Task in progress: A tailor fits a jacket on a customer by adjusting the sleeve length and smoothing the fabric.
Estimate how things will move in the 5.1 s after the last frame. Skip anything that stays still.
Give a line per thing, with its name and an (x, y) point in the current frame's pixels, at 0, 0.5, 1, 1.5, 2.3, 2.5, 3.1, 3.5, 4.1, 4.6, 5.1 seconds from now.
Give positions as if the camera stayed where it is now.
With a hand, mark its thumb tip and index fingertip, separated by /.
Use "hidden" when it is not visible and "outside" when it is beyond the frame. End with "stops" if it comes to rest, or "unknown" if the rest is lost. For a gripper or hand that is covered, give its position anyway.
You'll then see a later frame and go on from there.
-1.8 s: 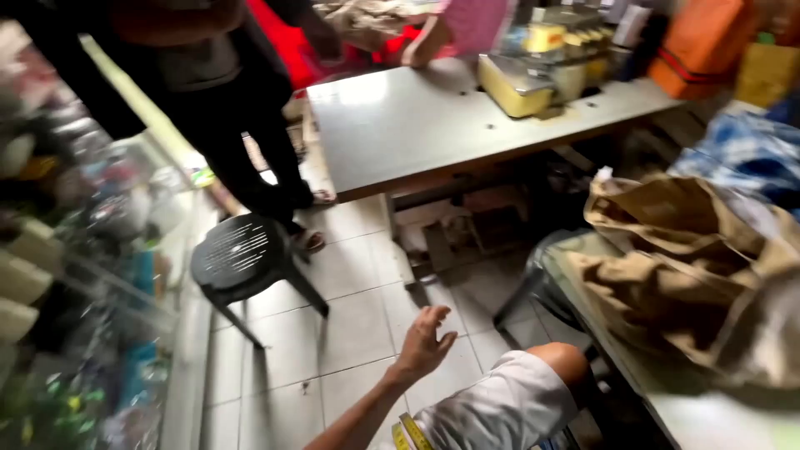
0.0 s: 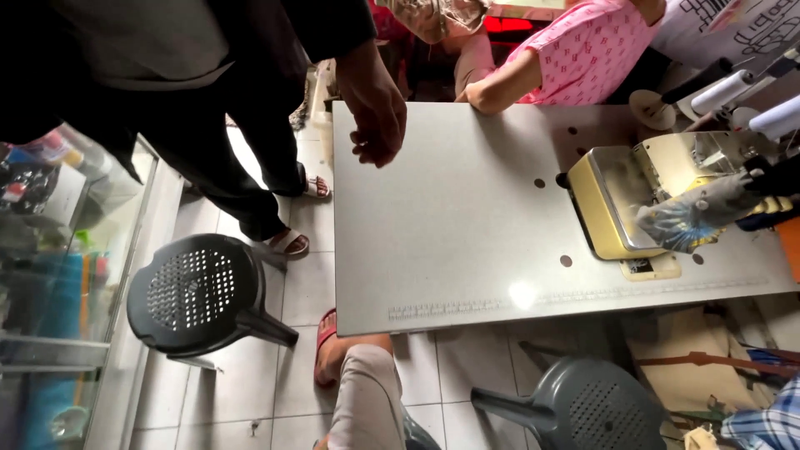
black jacket: (328, 22) (328, 22) (328, 22) outside outside outside outside outside outside outside outside
left hand: (371, 388)/(363, 366) (292, 382)/(280, 391) (324, 142)/(314, 109) (308, 27)/(316, 2) outside/(374, 1) (390, 5)/(379, 1) outside outside/(362, 10) (373, 19)/(374, 4) (338, 34)/(312, 10) (350, 80)/(335, 43)

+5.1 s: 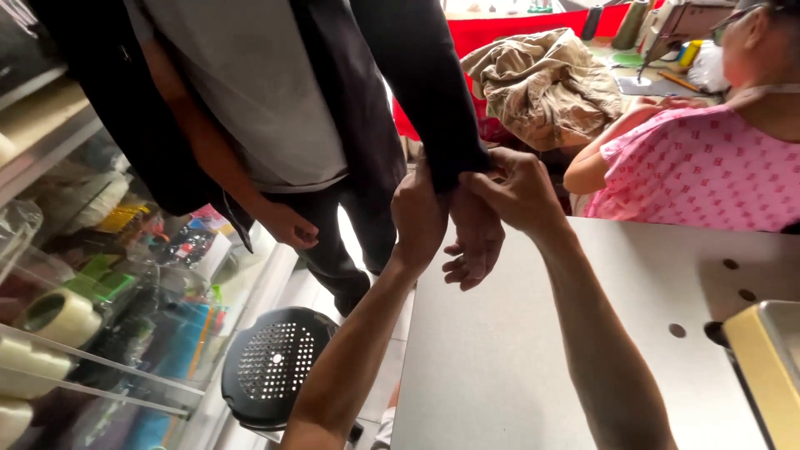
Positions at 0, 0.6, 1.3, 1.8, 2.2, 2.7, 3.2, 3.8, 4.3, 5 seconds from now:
black jacket: (431, 100) (480, 65) (528, 25) (503, 22) (505, 17) outside outside outside outside outside
short white string: hidden hidden hidden hidden (523, 184) (633, 142) (740, 102) (750, 104) (729, 90) (701, 103)
left hand: (441, 183)/(431, 152) (527, 187)/(497, 134) (528, 62)/(529, 69) (529, 92)/(527, 109) (492, 61)/(491, 85) outside outside outside outside outside
right hand: (465, 175)/(470, 165) (534, 164)/(561, 166) (598, 77)/(654, 58) (496, 209)/(512, 191) (538, 113)/(543, 136) (618, 80)/(666, 119) (725, 14)/(738, 38) (752, 43)/(772, 16) (715, 5)/(756, 40) (742, 57)/(706, 23)

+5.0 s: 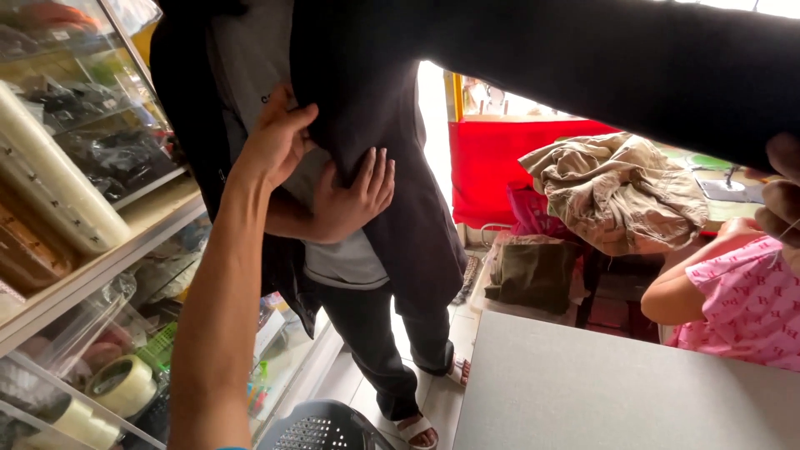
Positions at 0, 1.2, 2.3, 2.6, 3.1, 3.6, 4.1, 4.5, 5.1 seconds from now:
black jacket: (600, 63) (631, 56) (620, 112) (602, 117) (577, 103) (570, 102) (567, 109) (563, 127) (553, 127)
short white string: (785, 235) (777, 224) (768, 264) hidden hidden hidden hidden hidden hidden
left hand: (316, 106)/(308, 98) (464, 46)/(474, 56) (403, 103)/(420, 97) (423, 97)/(412, 106) (437, 109)/(439, 120) (531, 136)/(535, 141) (566, 174)/(570, 171) (660, 217)/(648, 223) (653, 223)/(642, 231)
right hand: outside/(776, 153) (755, 135)/(770, 160) (733, 187)/outside (711, 202)/(790, 241) (688, 211)/(716, 204) (674, 236)/(712, 215) (654, 236)/(659, 230) (658, 258)/(655, 248) (680, 246)/(675, 240)

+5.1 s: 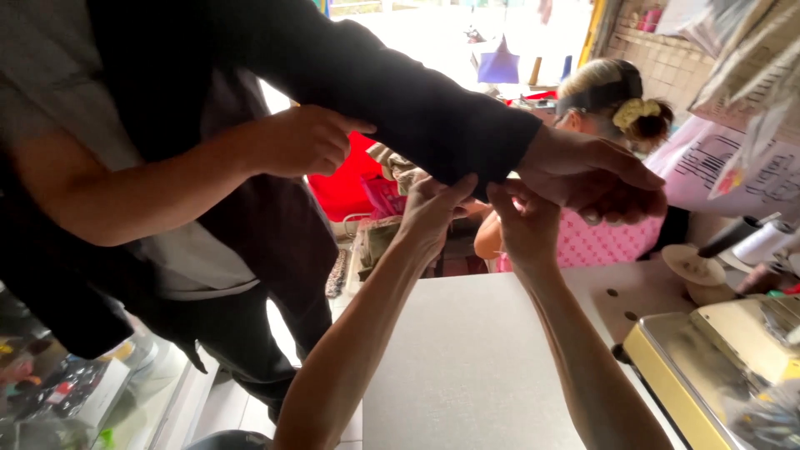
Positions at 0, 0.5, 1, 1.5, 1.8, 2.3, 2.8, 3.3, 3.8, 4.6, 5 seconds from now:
black jacket: (400, 106) (399, 99) (398, 105) (399, 114) (396, 115) (389, 111) (387, 112) (384, 107) (370, 88) (374, 92) (384, 97)
left hand: (478, 174)/(471, 183) (458, 165)/(453, 170) (484, 175)/(474, 183) (478, 185)/(468, 195) (474, 188)/(465, 200) (475, 191)/(466, 196) (470, 189)/(462, 194) (472, 187)/(461, 193) (468, 172)/(460, 180) (464, 170)/(457, 175) (466, 174)/(463, 178)
right hand: (495, 188)/(492, 185) (484, 185)/(491, 182) (485, 191)/(488, 187) (475, 190)/(481, 189) (469, 196)/(474, 196) (471, 192)/(474, 199) (471, 192)/(475, 190) (458, 188)/(467, 187) (467, 176)/(476, 166) (485, 263)/(480, 244) (481, 281)/(478, 270)

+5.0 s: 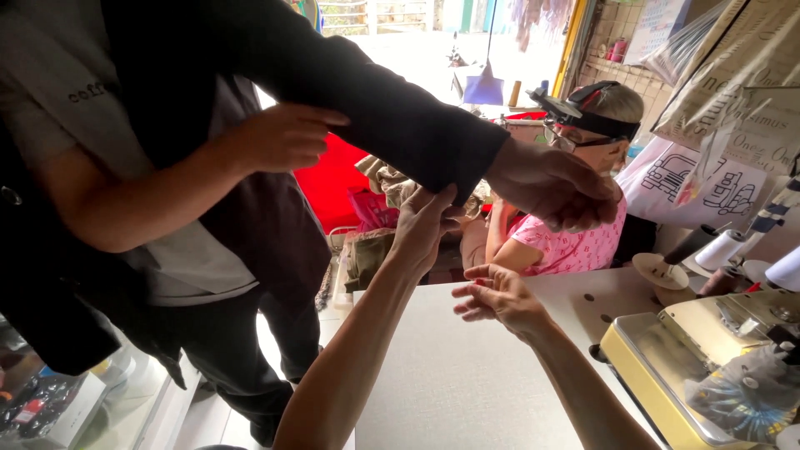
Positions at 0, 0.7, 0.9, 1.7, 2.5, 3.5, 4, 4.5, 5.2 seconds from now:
black jacket: (381, 112) (380, 118) (382, 124) (383, 127) (381, 124) (382, 132) (382, 137) (378, 133) (367, 122)
small orange tailor's chalk: (481, 283) hidden hidden (461, 211) hidden hidden hidden (450, 227) (451, 220)
short white string: hidden hidden hidden (459, 251) (426, 388) stops
left hand: (456, 184)/(453, 188) (452, 195)/(449, 202) (452, 197)/(450, 207) (451, 197)/(452, 210) (459, 196)/(455, 204) (449, 202)/(442, 208) (451, 205)/(445, 210) (450, 204)/(442, 210) (441, 198)/(445, 216)
right hand: (470, 285)/(467, 276) (466, 256)/(461, 248) (465, 257)/(461, 240) (466, 212)/(469, 205) (468, 203)/(468, 201) (458, 203)/(458, 199) (457, 209)/(460, 204) (456, 235)/(458, 233) (451, 216)/(453, 208)

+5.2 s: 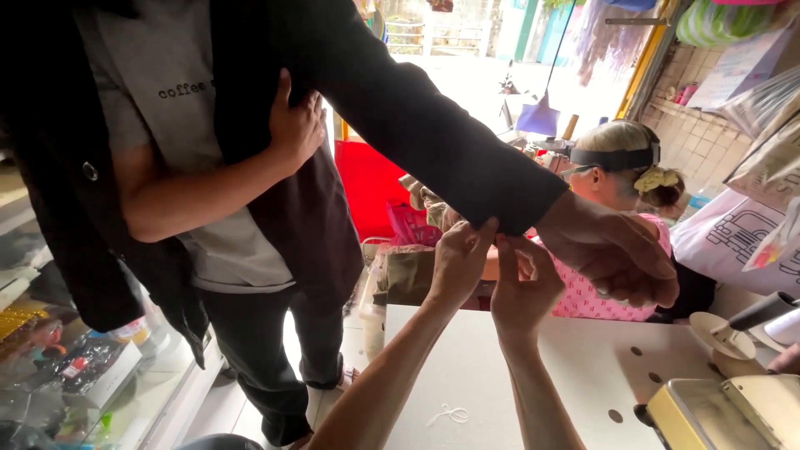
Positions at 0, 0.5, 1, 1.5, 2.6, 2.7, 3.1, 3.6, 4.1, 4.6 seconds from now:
small orange tailor's chalk: (502, 246) (503, 241) (506, 242) (508, 248) (493, 253) (489, 246) (467, 213) (426, 182) (419, 185) hidden
left hand: (494, 223)/(494, 241) (459, 194)/(454, 199) (438, 201)/(435, 207) (443, 197)/(440, 204) (431, 193)/(431, 185) (432, 196)/(432, 184) (432, 191)/(430, 192) (432, 186)/(431, 193) stops
right hand: (503, 242)/(507, 234) (508, 247)/(511, 242) (510, 248)/(508, 246) (512, 257)/(507, 252) (499, 251)/(500, 254) (487, 280)/(477, 276) (479, 209)/(473, 208) (440, 184)/(436, 182) (429, 195)/(434, 192) (435, 203)/(437, 196)

